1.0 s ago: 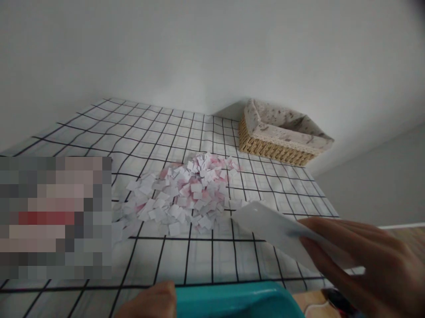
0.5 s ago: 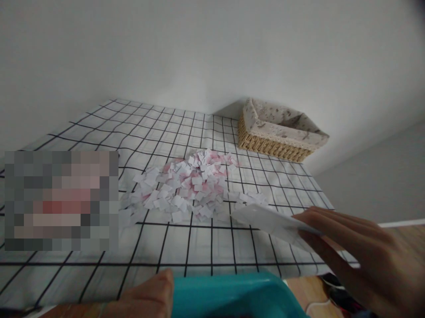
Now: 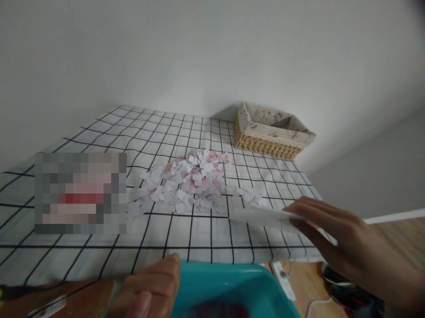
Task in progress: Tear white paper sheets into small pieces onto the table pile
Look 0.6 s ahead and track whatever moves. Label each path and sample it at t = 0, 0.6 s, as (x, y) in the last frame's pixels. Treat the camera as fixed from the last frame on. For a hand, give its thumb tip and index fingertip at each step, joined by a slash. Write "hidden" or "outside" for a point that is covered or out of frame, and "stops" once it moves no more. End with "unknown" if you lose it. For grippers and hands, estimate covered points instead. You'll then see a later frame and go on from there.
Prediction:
white flat plastic scraper: (272, 220) (267, 226)
teal plastic bin: (229, 293) outside
right hand: (294, 224)/(289, 228) (289, 232)/(282, 234)

